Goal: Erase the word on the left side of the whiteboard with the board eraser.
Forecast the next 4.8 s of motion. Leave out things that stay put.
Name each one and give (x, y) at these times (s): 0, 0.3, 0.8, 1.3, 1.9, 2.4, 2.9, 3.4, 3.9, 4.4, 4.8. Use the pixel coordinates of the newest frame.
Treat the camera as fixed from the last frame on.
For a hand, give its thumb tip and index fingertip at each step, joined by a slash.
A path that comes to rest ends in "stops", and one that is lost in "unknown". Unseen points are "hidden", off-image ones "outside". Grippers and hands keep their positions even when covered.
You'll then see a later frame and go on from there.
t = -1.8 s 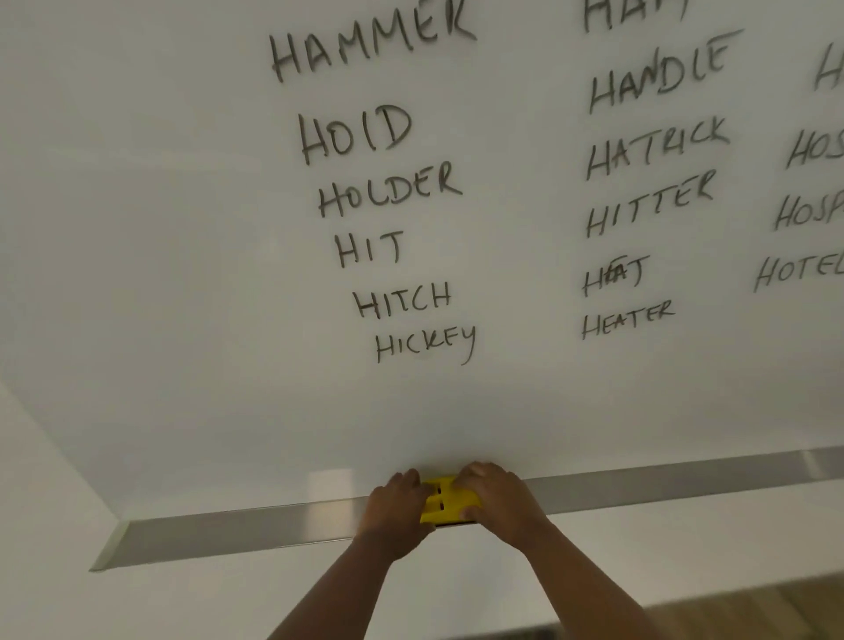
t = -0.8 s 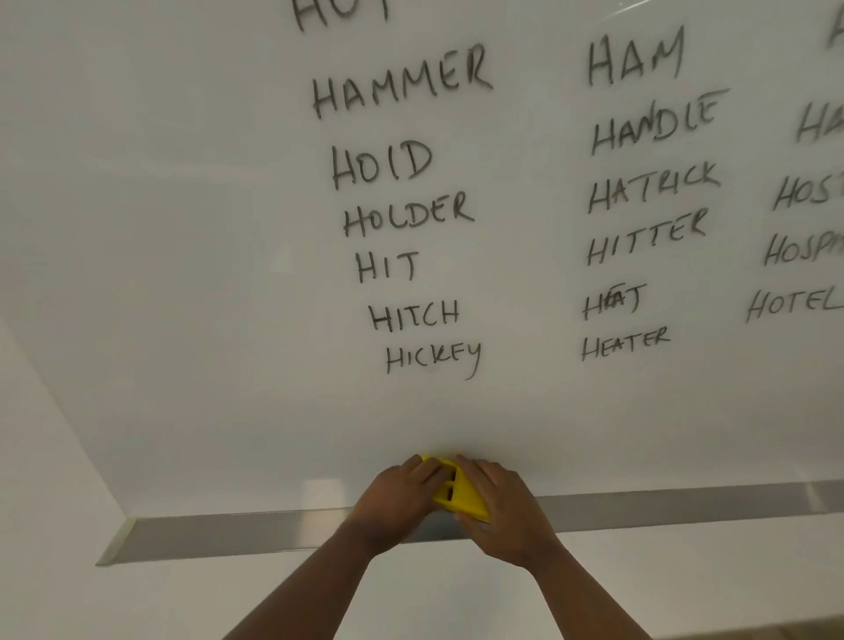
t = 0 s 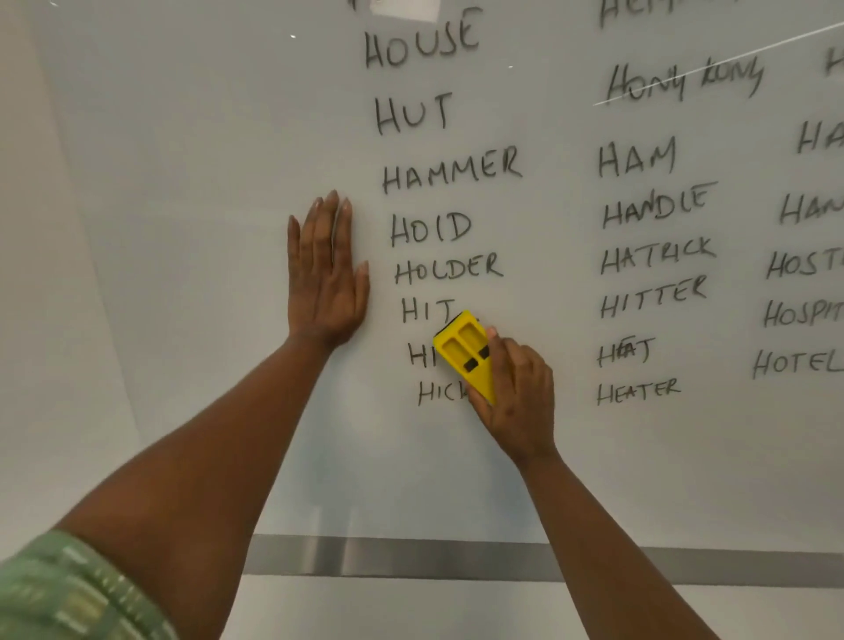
yellow board eraser: (481, 366) (468, 375) (434, 408) (420, 389) (416, 408) (477, 375) (504, 381) (439, 446) (527, 284) (510, 291) (437, 342)
right hand: (468, 371)/(500, 325) (463, 381)/(481, 340) (430, 419)/(418, 375) (414, 399)/(405, 356) (415, 413)/(393, 378) (471, 380)/(491, 339) (497, 386)/(510, 343) (439, 444)/(411, 423) (506, 289)/(557, 249) (496, 302)/(533, 252) (440, 346)/(438, 298)

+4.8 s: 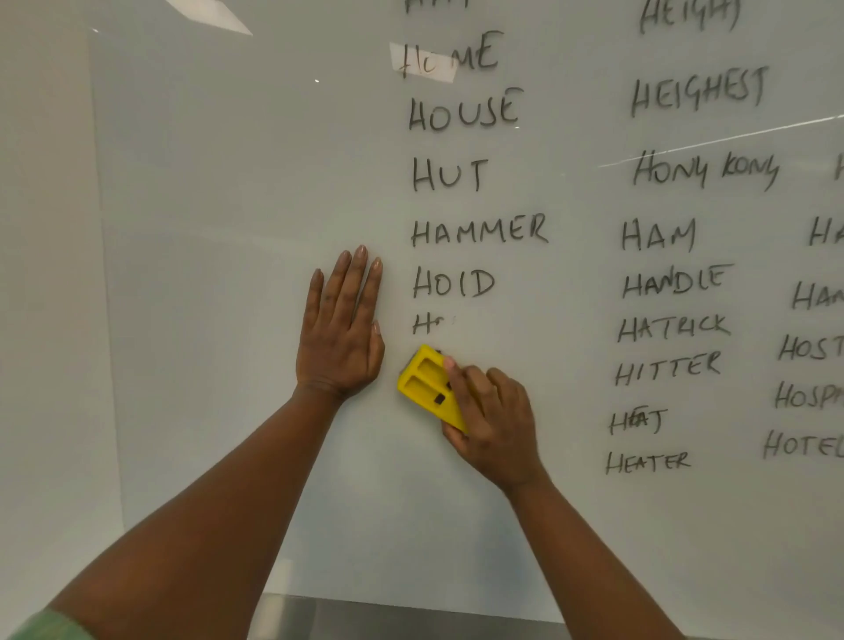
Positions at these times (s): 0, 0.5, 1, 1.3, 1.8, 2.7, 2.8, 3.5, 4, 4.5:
yellow board eraser: (451, 399) (440, 355) (438, 353) (452, 386) (535, 290) (433, 342) (462, 342) (541, 265) (463, 274) (488, 170)
left hand: (371, 314)/(369, 255) (366, 312)/(358, 250) (355, 312)/(356, 250) (346, 304)/(356, 244) (354, 212)/(338, 142) (350, 215)/(342, 147) (350, 217)/(341, 147) stops
right hand: (451, 401)/(454, 353) (438, 364)/(444, 307) (434, 361)/(426, 304) (451, 395)/(436, 340) (512, 295)/(570, 257) (437, 351)/(433, 293) (463, 351)/(464, 293) (521, 275)/(566, 222) (452, 288)/(476, 226) (462, 190)/(512, 122)

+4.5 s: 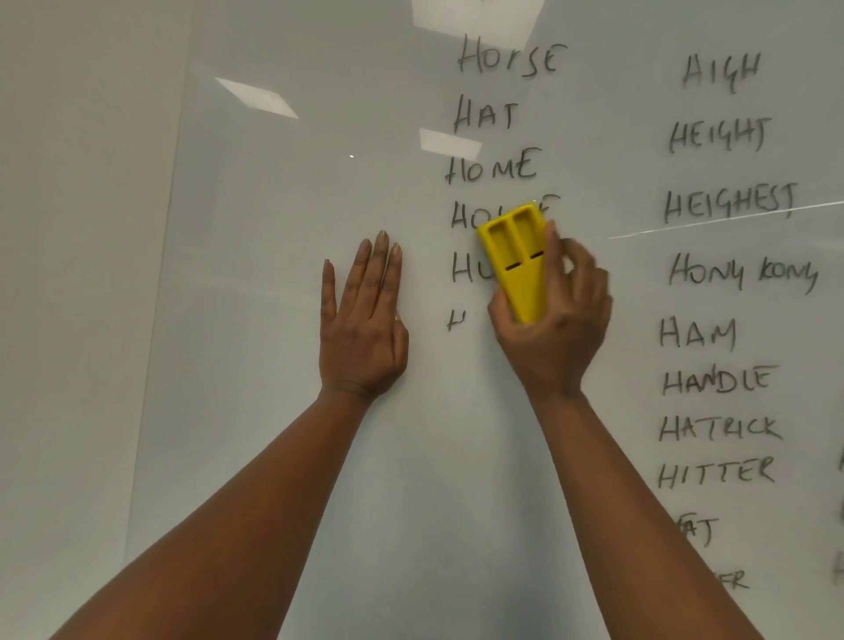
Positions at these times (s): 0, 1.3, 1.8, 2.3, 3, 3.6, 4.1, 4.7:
yellow board eraser: (525, 267) (547, 305) (580, 228) (509, 234) (490, 213) (478, 243) (459, 246) (558, 198)
left hand: (391, 308)/(387, 244) (427, 240)/(375, 156) (456, 312)/(398, 158) (455, 311)/(398, 160) (453, 310)/(400, 161) (426, 301)/(396, 151) (374, 212)/(388, 152) (438, 215)/(383, 85)
right hand: (499, 283)/(549, 226) (535, 320)/(566, 256) (556, 245)/(615, 189) (511, 264)/(518, 192) (492, 242)/(495, 172) (483, 271)/(476, 202) (463, 281)/(472, 208) (548, 232)/(591, 155)

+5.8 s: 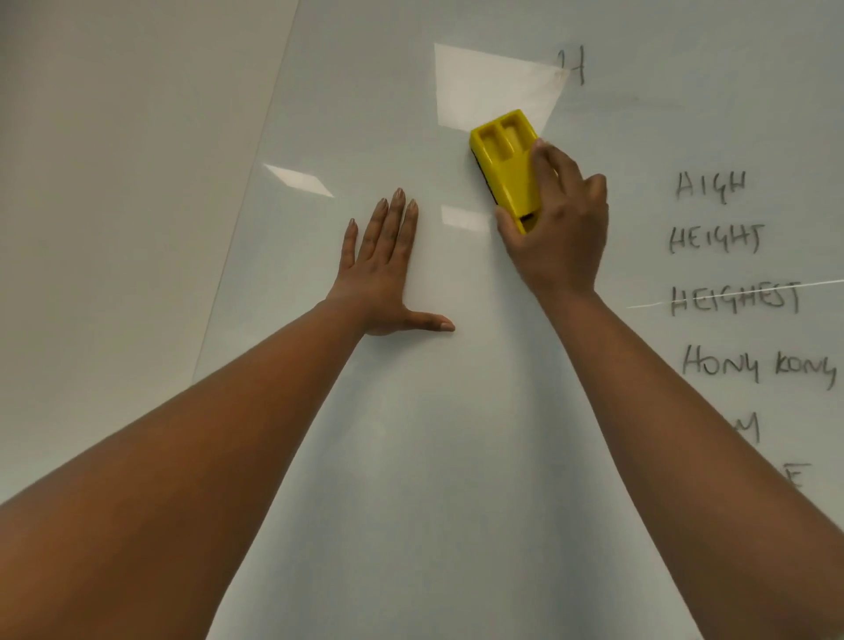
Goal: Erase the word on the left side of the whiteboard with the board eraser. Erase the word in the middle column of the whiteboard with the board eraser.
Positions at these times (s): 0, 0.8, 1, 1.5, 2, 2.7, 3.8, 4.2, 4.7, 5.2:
yellow board eraser: (516, 169) (617, 99) (548, 78) (509, 88) (580, 70) (716, 63) (561, 174) (498, 245) (422, 410) (536, 471)
left hand: (454, 324)/(410, 198) (450, 329)/(410, 197) (445, 334)/(411, 198) (444, 335)/(409, 198) (444, 336)/(409, 198) (447, 335)/(409, 199) (449, 334)/(411, 201) (420, 227)/(387, 170) (432, 307)/(407, 236) (441, 373)/(438, 305)
right hand: (499, 208)/(538, 148) (602, 125)/(648, 80) (528, 109)/(564, 58) (513, 128)/(526, 69) (565, 118)/(605, 50) (694, 107)/(746, 56) (554, 232)/(567, 175) (508, 302)/(510, 244) (448, 441)/(428, 402) (570, 501)/(549, 463)

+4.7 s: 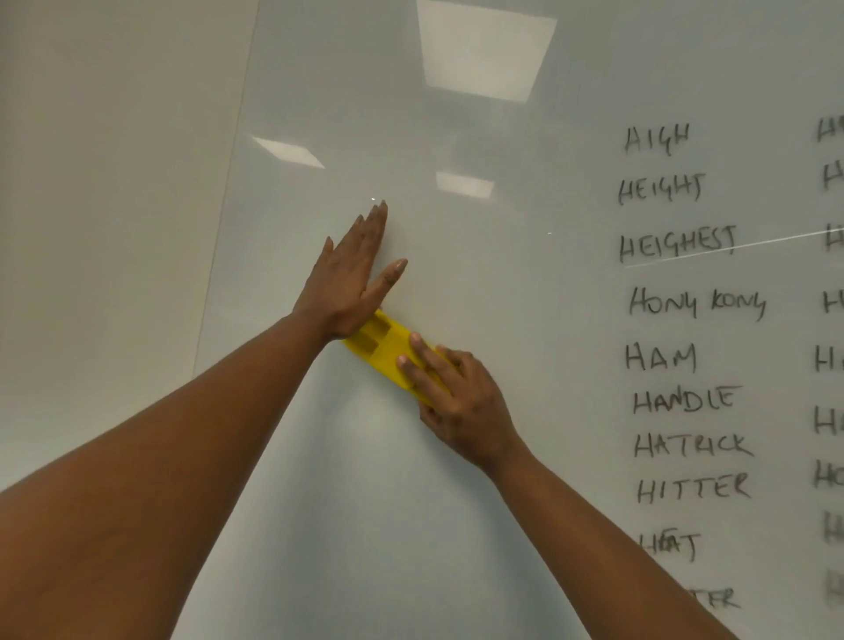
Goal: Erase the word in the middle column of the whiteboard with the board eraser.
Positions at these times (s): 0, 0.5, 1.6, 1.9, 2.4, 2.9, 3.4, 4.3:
yellow board eraser: (401, 358) (502, 405) (740, 573) (767, 626) (693, 626) (659, 585) (690, 616) (700, 554)
left hand: (400, 264)/(380, 202) (417, 325)/(412, 264) (504, 340)/(489, 283) (507, 340)/(493, 284) (506, 341)/(493, 284) stops
right hand: (425, 384)/(405, 350) (532, 429)/(512, 396) (667, 578)/(784, 594) (704, 613)/outside (631, 613)/outside (599, 574)/(682, 604) (641, 599)/outside (646, 550)/(730, 571)

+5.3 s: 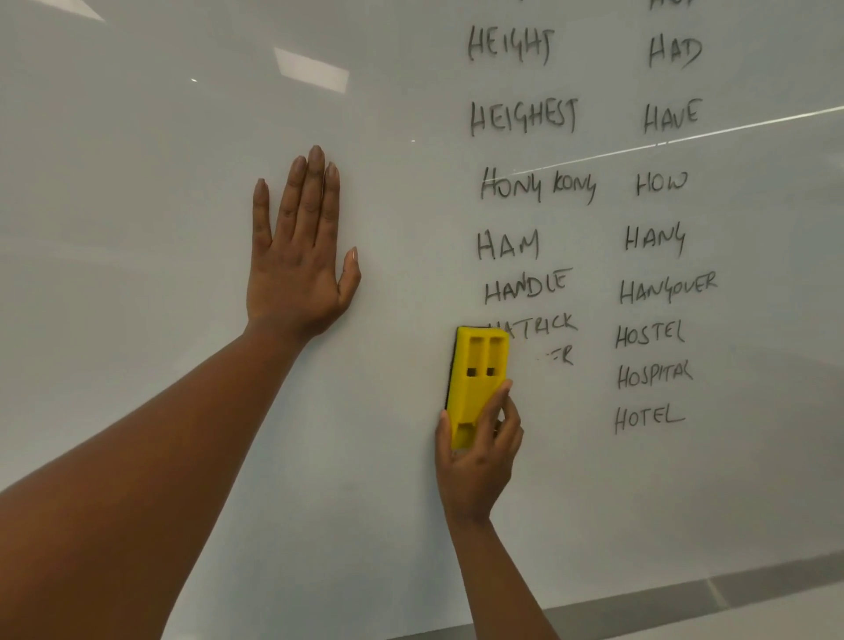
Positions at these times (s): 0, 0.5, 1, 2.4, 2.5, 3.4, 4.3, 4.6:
yellow board eraser: (476, 385) (482, 345) (520, 338) (564, 299) (548, 291) (517, 336) (391, 365) (467, 362)
left hand: (348, 241)/(324, 162) (349, 240)/(323, 163) (349, 241)/(323, 165) (348, 242)/(325, 164) (347, 242)/(325, 164) (348, 241)/(323, 165) (341, 243)/(325, 167) (342, 224)/(324, 153)
right hand: (447, 405)/(505, 380) (448, 362)/(511, 343) (484, 352)/(546, 338) (522, 313)/(593, 304) (508, 312)/(577, 291) (478, 350)/(540, 338) (380, 399)/(422, 345) (458, 392)/(498, 341)

